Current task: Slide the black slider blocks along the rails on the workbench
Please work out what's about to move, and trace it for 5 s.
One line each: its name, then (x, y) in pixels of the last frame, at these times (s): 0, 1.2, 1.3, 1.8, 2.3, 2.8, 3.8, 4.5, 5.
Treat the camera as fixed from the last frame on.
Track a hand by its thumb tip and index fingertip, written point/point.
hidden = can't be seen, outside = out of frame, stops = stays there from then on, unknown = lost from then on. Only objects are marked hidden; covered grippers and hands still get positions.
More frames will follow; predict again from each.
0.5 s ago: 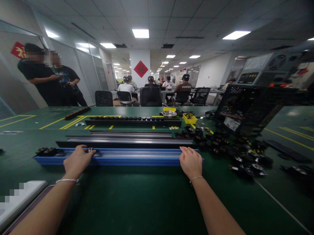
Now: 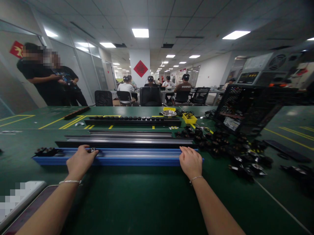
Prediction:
black slider block: (92, 151) (99, 150) (99, 150) (102, 151) (104, 151) (107, 151) (110, 152) (110, 152) (114, 152)
left hand: (98, 148)/(88, 147) (105, 149)/(96, 148) (105, 149)/(96, 148) (107, 149)/(98, 148) (110, 150)/(101, 147) (113, 150)/(104, 148) (114, 151)/(106, 149) (113, 153)/(107, 154) (114, 153)/(110, 154)

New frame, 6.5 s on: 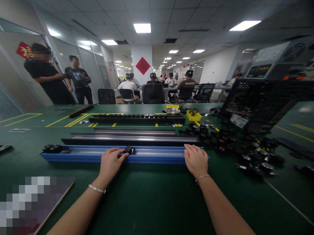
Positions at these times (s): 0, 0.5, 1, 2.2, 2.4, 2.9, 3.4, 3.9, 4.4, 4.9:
black slider block: (129, 150) (132, 150) (136, 150) (143, 151) (145, 151) (146, 151) (148, 151) (150, 150) (152, 150) (155, 151)
left hand: (126, 153)/(124, 150) (128, 154)/(127, 151) (131, 155)/(131, 151) (138, 160)/(140, 153) (139, 162)/(140, 153) (141, 165)/(142, 154) (141, 166)/(144, 155) stops
right hand: (187, 150)/(184, 145) (186, 150)/(184, 145) (187, 150)/(185, 145) (186, 150)/(184, 145) (185, 150)/(183, 145) (164, 159)/(159, 153) (160, 162)/(151, 153) (160, 163)/(152, 153) (162, 162)/(154, 154) (165, 162)/(158, 155)

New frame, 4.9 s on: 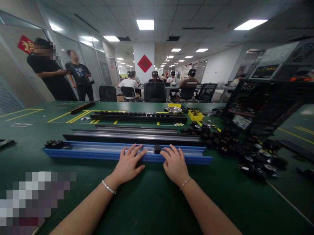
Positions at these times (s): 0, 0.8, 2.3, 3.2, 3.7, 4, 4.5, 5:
black slider block: (157, 149) (161, 149) (173, 149) (179, 150) (181, 151) (184, 151) (187, 150) (192, 151)
right hand: (167, 161)/(160, 153) (169, 159)/(163, 153) (172, 151)/(176, 156) (177, 150)/(180, 148) (179, 150)/(182, 148) (181, 150)/(183, 148) (184, 150)/(187, 148) (189, 150)/(192, 148)

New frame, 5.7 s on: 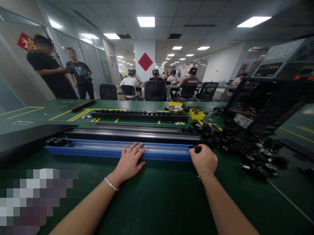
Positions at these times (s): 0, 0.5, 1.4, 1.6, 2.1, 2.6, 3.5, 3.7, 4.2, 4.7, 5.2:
black slider block: (198, 149) (201, 149) (206, 149) (209, 149) (210, 149) (213, 150) (223, 152) (227, 155) (228, 157) hidden hidden
right hand: (195, 149)/(197, 147) (197, 148)/(200, 147) (202, 148)/(206, 147) (203, 148)/(208, 147) (204, 149)/(209, 147) (206, 149)/(212, 147) (216, 151)/(222, 150) (219, 154)/(228, 154) (222, 157)/(230, 156) (227, 159)/(230, 154) (223, 151)/(222, 145)

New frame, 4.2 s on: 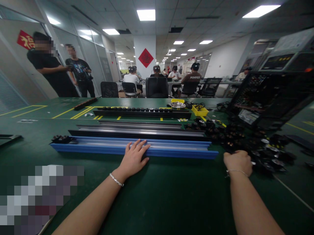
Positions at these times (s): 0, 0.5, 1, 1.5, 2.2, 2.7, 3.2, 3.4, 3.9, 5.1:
left hand: (147, 158)/(150, 145) (147, 158)/(150, 146) (147, 158)/(151, 146) (111, 130)/(105, 123) (76, 139)/(62, 136) (73, 139)/(63, 137) (74, 139)/(68, 139) (74, 138)/(68, 139) (77, 138)/(72, 138) unknown
right hand: (227, 153)/(235, 152) (232, 155)/(235, 150) (228, 147)/(227, 141) (202, 145)/(199, 140) stops

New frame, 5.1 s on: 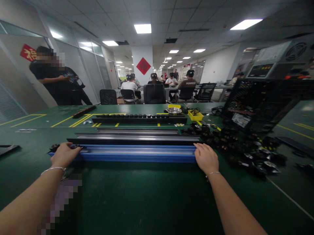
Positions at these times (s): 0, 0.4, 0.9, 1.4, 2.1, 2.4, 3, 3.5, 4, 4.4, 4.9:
black slider block: hidden (77, 146) (79, 146) (82, 144) (87, 143) (88, 143) (91, 144) (93, 143) (96, 143) stops

